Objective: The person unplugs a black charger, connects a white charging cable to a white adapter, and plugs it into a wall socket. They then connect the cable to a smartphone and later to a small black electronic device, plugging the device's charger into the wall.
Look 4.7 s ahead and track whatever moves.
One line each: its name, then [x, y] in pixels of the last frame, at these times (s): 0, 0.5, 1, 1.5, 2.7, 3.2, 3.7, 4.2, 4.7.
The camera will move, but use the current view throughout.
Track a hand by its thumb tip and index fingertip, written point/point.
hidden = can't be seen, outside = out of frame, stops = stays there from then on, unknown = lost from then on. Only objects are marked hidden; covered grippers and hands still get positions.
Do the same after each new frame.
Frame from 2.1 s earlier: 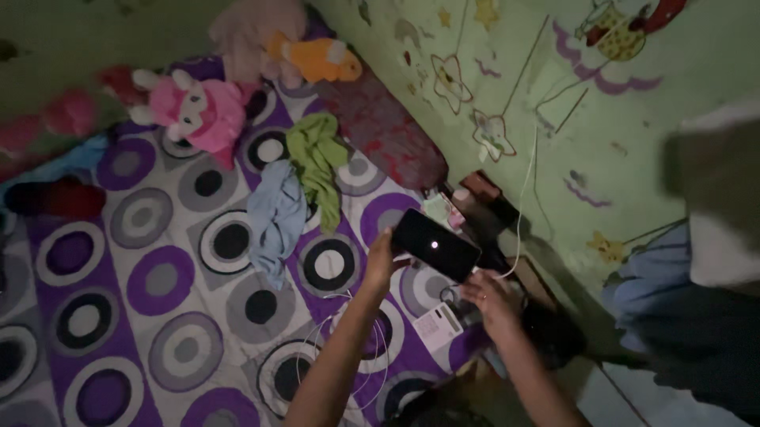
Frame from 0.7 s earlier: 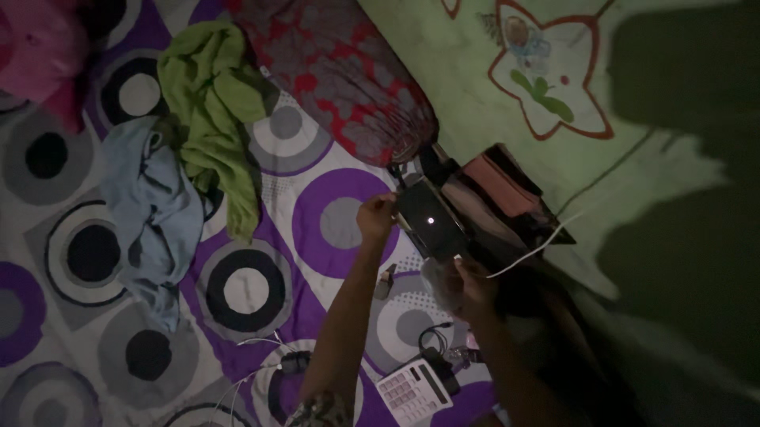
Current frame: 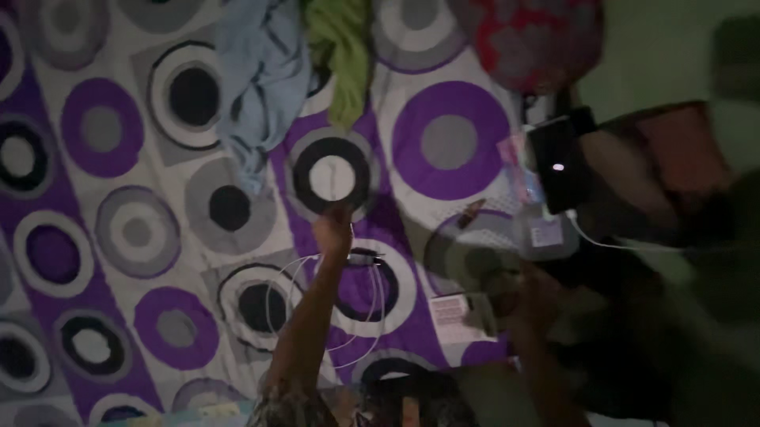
black charger adapter: [362, 256] [362, 256] [339, 248] [354, 265] hidden hidden hidden hidden hidden
white USB cable: [306, 285] [307, 288] [301, 261] [302, 262] hidden hidden hidden hidden hidden
left hand: [351, 208]/[344, 209] [352, 256]/[345, 246] [325, 265]/[294, 240] [319, 266]/[315, 261] outside unknown
right hand: [526, 270]/[528, 272] [387, 252]/[393, 253] [363, 259]/[363, 237] [376, 272]/[378, 248] unknown

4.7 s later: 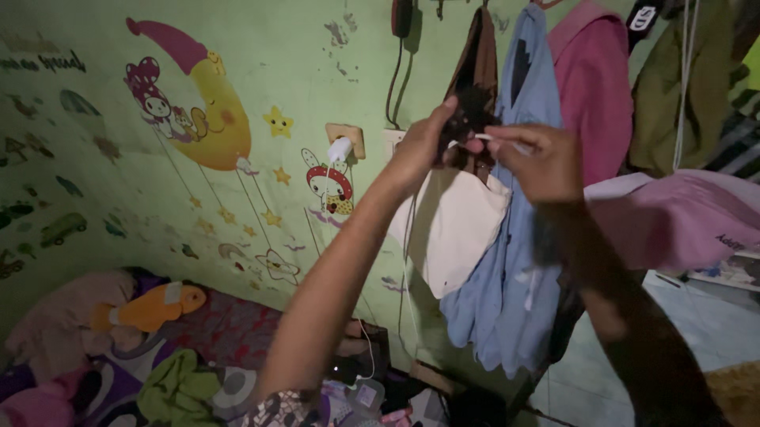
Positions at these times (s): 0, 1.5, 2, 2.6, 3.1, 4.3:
black charger adapter: [469, 113] [416, 84] [359, 117] [275, 403] outside outside
white USB cable: [484, 138] [483, 16] [521, 6] hidden hidden hidden
left hand: [449, 99]/[473, 131] [411, 89]/[414, 94] [354, 123]/[370, 120] [278, 405]/[289, 399] outside outside
right hand: [493, 144]/[491, 129] [512, 17]/[514, 3] [426, 63]/[430, 36] [373, 364]/[374, 360] outside [346, 416]/[343, 415]

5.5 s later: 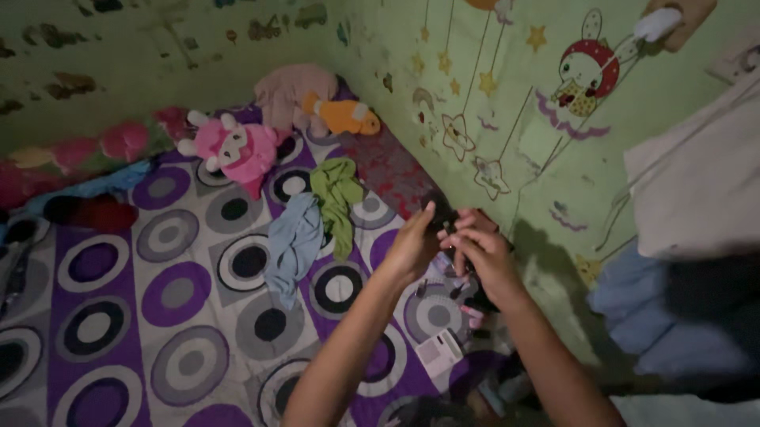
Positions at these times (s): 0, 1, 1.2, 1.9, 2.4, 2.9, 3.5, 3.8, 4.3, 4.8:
black charger adapter: [435, 213] [445, 200] [439, 194] [394, 169] [398, 173] [404, 193] [407, 194] [404, 184] [435, 211] [440, 207]
black watch charging cable: [456, 246] [460, 239] [456, 231] [443, 223] [439, 240] [448, 219] [467, 219] [463, 234] [482, 244] [477, 227]
left hand: [432, 202]/[454, 209] [435, 194]/[452, 198] [432, 191]/[447, 193] [385, 167]/[402, 161] [382, 166]/[403, 159] [392, 185]/[415, 195] [395, 188]/[409, 203] [400, 174]/[401, 173] [427, 195]/[437, 212] [432, 192]/[443, 228]
right hand: [456, 238]/[445, 244] [463, 231]/[453, 237] [458, 225]/[448, 231] [477, 225]/[464, 213] [442, 252]/[448, 236] [446, 234]/[452, 248] [487, 227]/[486, 213] [490, 244]/[492, 245] [503, 258]/[511, 251] [507, 242]/[513, 237]

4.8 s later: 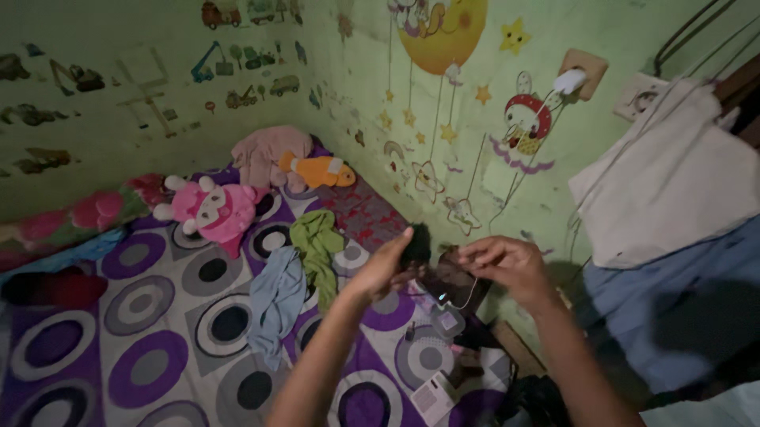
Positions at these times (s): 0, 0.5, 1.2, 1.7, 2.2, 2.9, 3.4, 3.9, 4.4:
black charger adapter: [416, 244] [362, 186] [541, 175] [600, 94] [660, 105] [675, 99] [676, 100] [674, 96] [651, 102]
black watch charging cable: [451, 259] [423, 224] [487, 235] [526, 205] [560, 216] [559, 207] [556, 198] [547, 185] [567, 195]
left hand: [407, 231]/[420, 263] [355, 186]/[367, 187] [493, 211]/[480, 192] [510, 240]/[513, 247] [513, 258]/[508, 264] [497, 252]/[489, 253] [485, 218]/[484, 216] [476, 222]/[473, 222] [475, 267]/[471, 264]
right hand: [479, 270]/[484, 265] [483, 337]/[483, 329] [523, 197]/[509, 200] [578, 118]/[575, 128] [646, 130]/[633, 138] [655, 111]/[642, 126] [654, 109]/[639, 126] [653, 106]/[641, 122] [601, 188]/[588, 187]

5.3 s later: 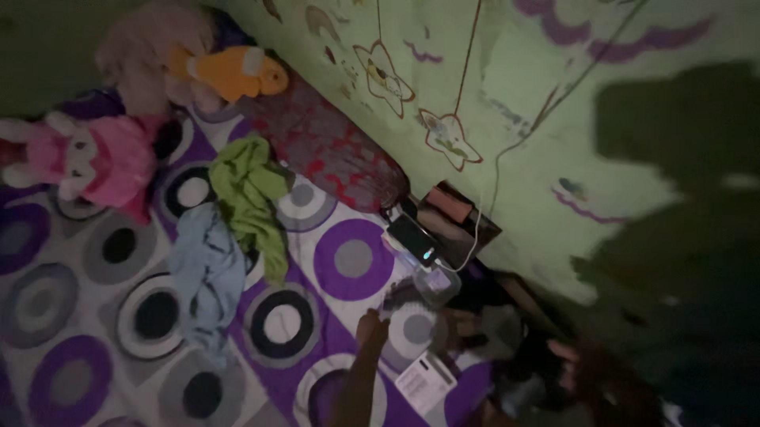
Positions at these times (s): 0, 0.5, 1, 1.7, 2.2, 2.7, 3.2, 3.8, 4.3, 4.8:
black watch charging cable: hidden hidden [656, 193] outside outside outside hidden outside outside hidden
gold-band smartwatch: [388, 300] [377, 286] [389, 284] [514, 328] hidden hidden hidden hidden hidden hidden
left hand: [391, 312]/[375, 304] [384, 285]/[372, 285] [383, 274]/[378, 265] [492, 245]/[511, 247] [591, 414]/outside outside outside outside outside outside
right hand: [536, 337]/[524, 322] [537, 309]/[527, 303] [564, 276]/[550, 272] [648, 340]/[649, 319] outside/[754, 426] outside outside outside outside outside

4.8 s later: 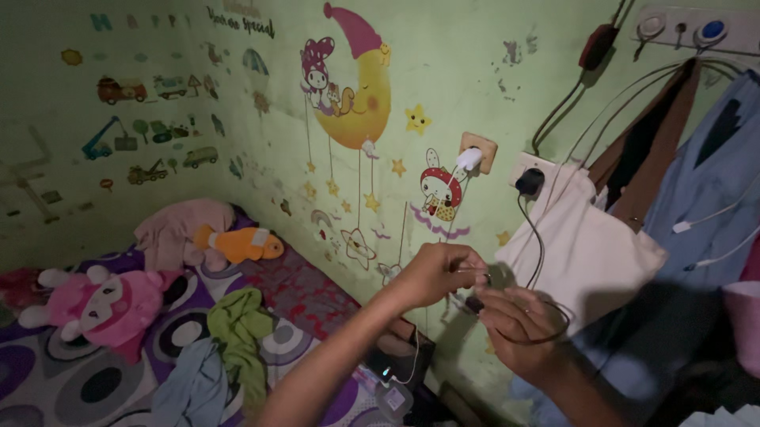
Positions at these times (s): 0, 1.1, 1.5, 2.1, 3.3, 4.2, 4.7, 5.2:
black watch charging cable: [541, 255] [543, 252] [535, 247] [526, 249] [518, 248] [510, 243] [494, 281] [521, 265]
gold-band smartwatch: [473, 285] [494, 298] [492, 283] [486, 273] [458, 272] [444, 271] [425, 327] [478, 325]
left hand: [482, 278]/[483, 271] [489, 292]/[503, 275] [491, 286]/[499, 266] [497, 288]/[477, 254] [471, 286]/[446, 262] [455, 287]/[433, 264] [435, 339]/[416, 316] [472, 333]/[468, 311]
right hand: [489, 317]/[490, 315] [523, 300]/[524, 288] [518, 297]/[522, 284] [506, 285]/[498, 272] [478, 274]/[468, 264] [461, 276]/[448, 270] [437, 330]/[424, 327] [492, 331]/[485, 320]

